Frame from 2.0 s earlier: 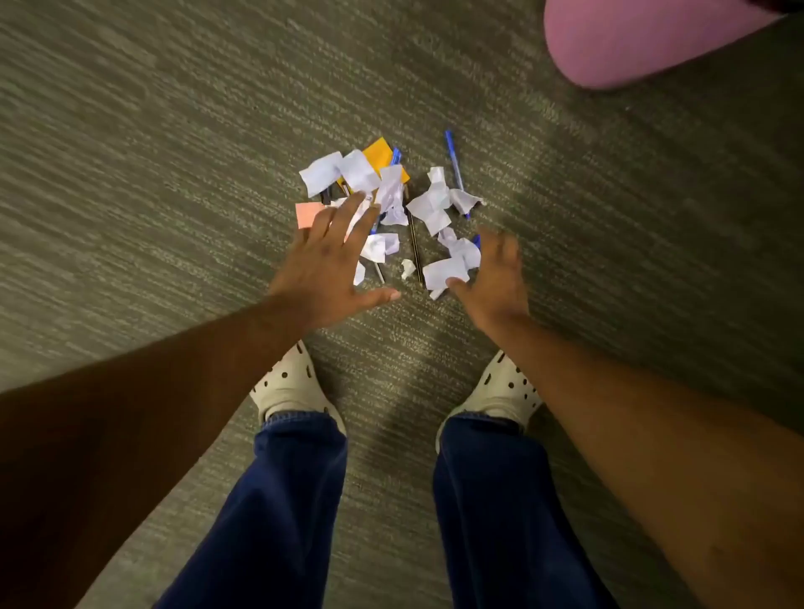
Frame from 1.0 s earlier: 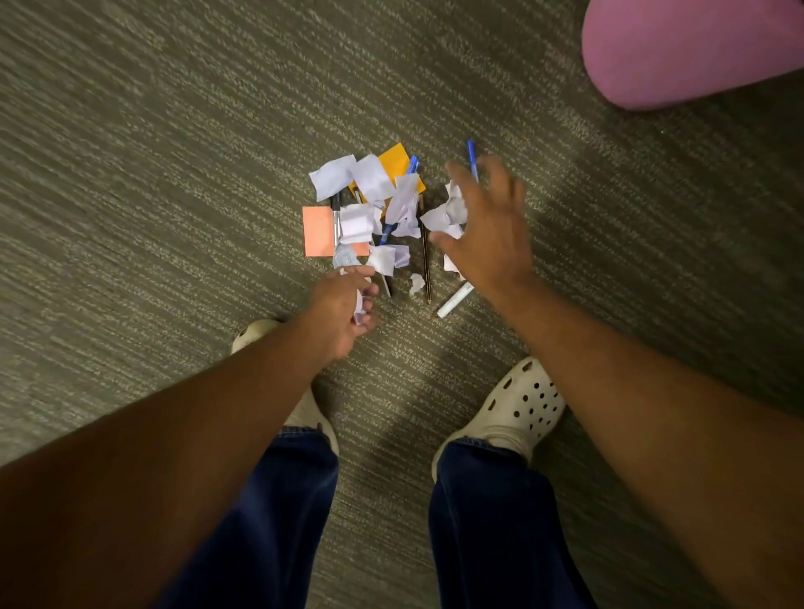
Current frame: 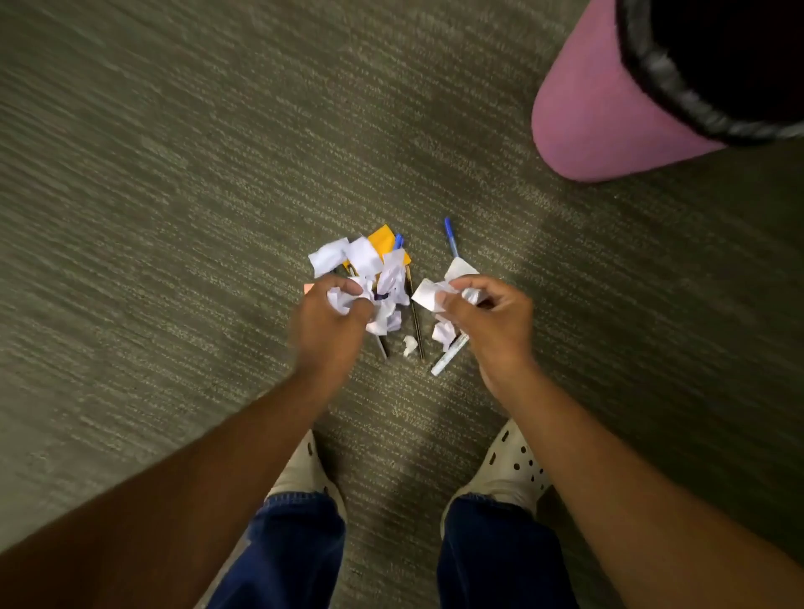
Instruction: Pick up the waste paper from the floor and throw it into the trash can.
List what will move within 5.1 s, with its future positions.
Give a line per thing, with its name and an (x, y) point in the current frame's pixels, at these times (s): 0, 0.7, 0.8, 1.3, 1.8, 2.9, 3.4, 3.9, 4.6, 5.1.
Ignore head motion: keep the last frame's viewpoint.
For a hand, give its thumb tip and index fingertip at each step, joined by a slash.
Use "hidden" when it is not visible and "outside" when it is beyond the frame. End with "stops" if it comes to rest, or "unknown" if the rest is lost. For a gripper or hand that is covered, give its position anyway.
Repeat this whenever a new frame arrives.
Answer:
white paper scraps: (345, 300) outside outside hidden hidden hidden hidden hidden hidden hidden
crumpled white paper scraps: (442, 289) outside outside hidden hidden hidden hidden hidden hidden hidden
long crumpled paper scrap: (393, 276) (393, 276) (393, 276) (393, 276) (393, 276) (384, 298) (426, 285) outside hidden hidden
creased white paper scrap: (356, 293) (356, 293) (356, 293) (356, 293) (356, 293) (370, 302) (354, 284) outside hidden hidden
left hand: (365, 302)/(360, 294) outside outside (399, 195)/(400, 188) (412, 362)/(424, 343) (363, 321)/(371, 312) (351, 291)/(353, 290) outside (439, 167)/(451, 161) (333, 276)/(334, 256)
right hand: (438, 301)/(448, 289) outside outside (491, 326)/(481, 314) (464, 336)/(449, 331) (412, 309)/(402, 304) (430, 305)/(431, 295) outside (540, 245)/(538, 240) (401, 294)/(389, 286)

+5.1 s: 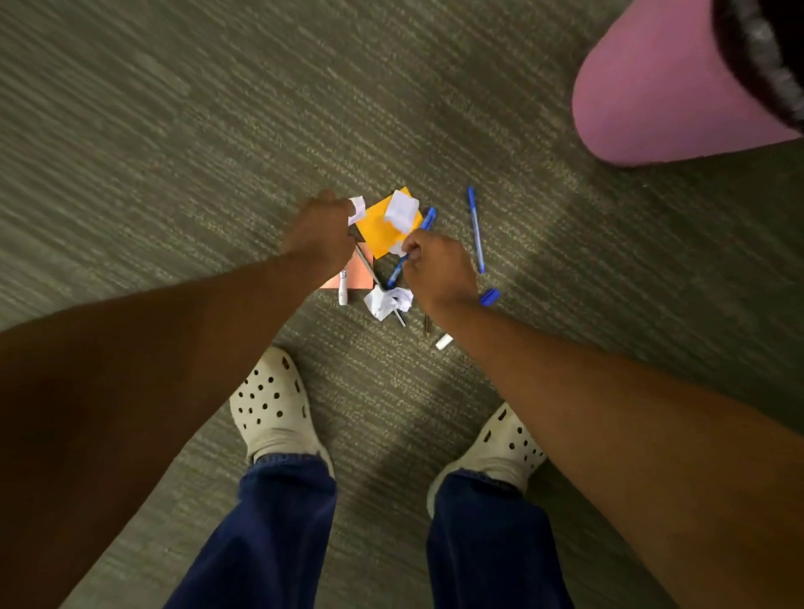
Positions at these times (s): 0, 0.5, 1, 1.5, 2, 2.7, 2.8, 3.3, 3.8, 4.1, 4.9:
flat white paper scrap: (356, 208) (347, 228) (351, 249) (355, 269) (358, 288) (372, 293) (368, 288) (443, 244) (659, 188) outside hidden
flat white paper scrap: (402, 211) (402, 211) (402, 211) (409, 214) (359, 286) (372, 290) (368, 279) (458, 227) (742, 151) outside hidden
crumpled white paper scrap: (388, 301) (388, 301) (388, 301) (388, 301) (393, 304) (441, 292) (452, 285) outside hidden hidden hidden
left hand: (346, 236)/(349, 215) (337, 247)/(331, 243) (379, 237)/(372, 234) (392, 221)/(392, 217) (372, 288)/(359, 287) (384, 283)/(368, 282) (375, 267)/(361, 275) (485, 201)/(460, 216) (732, 141)/(723, 150) outside outside
right hand: (418, 263)/(406, 253) (406, 252)/(400, 247) (407, 270)/(404, 264) (415, 318)/(415, 311) (404, 307)/(412, 285) (455, 283)/(440, 295) (466, 279)/(448, 300) outside outside outside outside

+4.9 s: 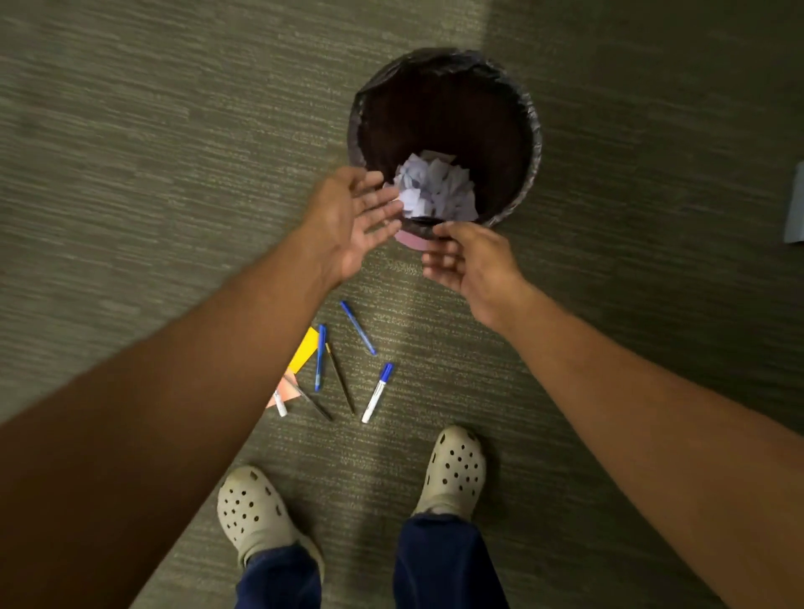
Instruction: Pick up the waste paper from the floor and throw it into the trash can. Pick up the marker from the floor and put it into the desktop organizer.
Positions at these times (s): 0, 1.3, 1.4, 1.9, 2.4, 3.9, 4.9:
white marker with blue cap: (377, 393) (301, 375) (278, 369) (272, 375) (271, 354) hidden hidden
white marker with black cap: (279, 402) (279, 402) (279, 402) (270, 382) (241, 368) hidden hidden
left hand: (364, 180)/(387, 182) (296, 387)/(302, 390) (274, 385)/(272, 387) (282, 389)/(273, 393) (269, 390)/(266, 384) unknown
right hand: (442, 232)/(433, 235) (310, 416)/(316, 392) (306, 412)/(312, 394) (302, 401)/(304, 392) (253, 362)/(249, 288) unknown

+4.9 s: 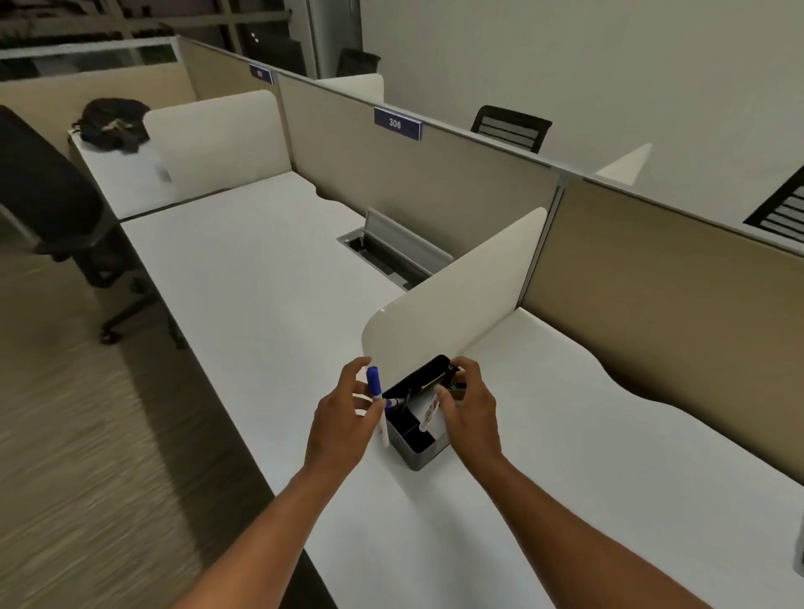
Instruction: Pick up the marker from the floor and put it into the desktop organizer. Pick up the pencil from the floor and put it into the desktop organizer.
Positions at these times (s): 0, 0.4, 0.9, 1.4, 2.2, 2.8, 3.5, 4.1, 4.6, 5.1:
white marker with blue cap: (378, 402) (369, 401) (380, 408) (402, 407) (391, 396) (393, 403) stops
white marker with black cap: (437, 399) (420, 365) (416, 389) hidden hidden hidden hidden hidden hidden hidden
left hand: (386, 400)/(368, 361) (375, 400)/(362, 369) (387, 408)/(376, 374) (408, 416)/(385, 372) (373, 443)/(359, 401) (399, 547)/(372, 500) outside outside outside outside
right hand: (438, 385)/(448, 363) (424, 359)/(430, 340) (426, 380)/(417, 370) (409, 396)/(408, 378) (426, 390)/(411, 377) (421, 524)/(422, 476) outside outside outside outside

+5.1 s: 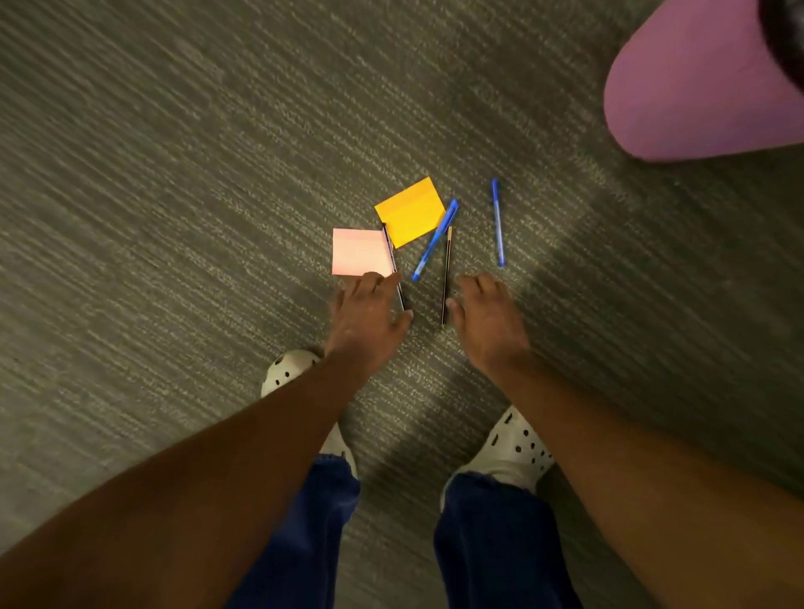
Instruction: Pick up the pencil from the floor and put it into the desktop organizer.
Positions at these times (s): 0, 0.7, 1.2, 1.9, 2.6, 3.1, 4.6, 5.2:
dark pencil with gold end: (446, 275) (410, 276) (344, 270) (400, 251) hidden hidden hidden hidden
black and silver pencil: (393, 266) (393, 266) (400, 264) (526, 254) hidden hidden hidden hidden
left hand: (409, 311)/(394, 274) (415, 286)/(413, 295) (347, 286)/(347, 286) (415, 258)/(420, 204) unknown
right hand: (453, 300)/(461, 289) (401, 305)/(403, 316) (406, 292)/(409, 284) (504, 299)/(515, 313) unknown

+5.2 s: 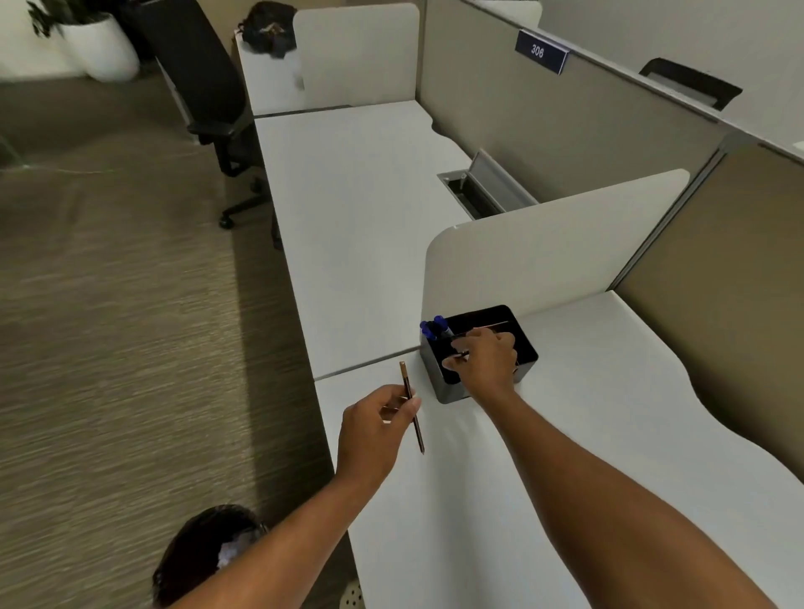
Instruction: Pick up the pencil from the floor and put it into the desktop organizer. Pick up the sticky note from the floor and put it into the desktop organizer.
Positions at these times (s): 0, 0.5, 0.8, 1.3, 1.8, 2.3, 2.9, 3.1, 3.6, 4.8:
dark pencil with gold end: (412, 407) (435, 395) (453, 371) (446, 346) (452, 345) (445, 355) (445, 355) (445, 355) hidden hidden
left hand: (416, 396)/(413, 391) (436, 402)/(431, 393) (423, 401)/(422, 390) (405, 402)/(408, 390) (408, 413)/(410, 399) (401, 428)/(404, 410) outside outside outside outside
right hand: (445, 360)/(455, 343) (439, 394)/(449, 373) (450, 363)/(457, 353) (456, 330)/(458, 330) (454, 335)/(452, 340) (494, 337)/(481, 332) outside outside outside outside

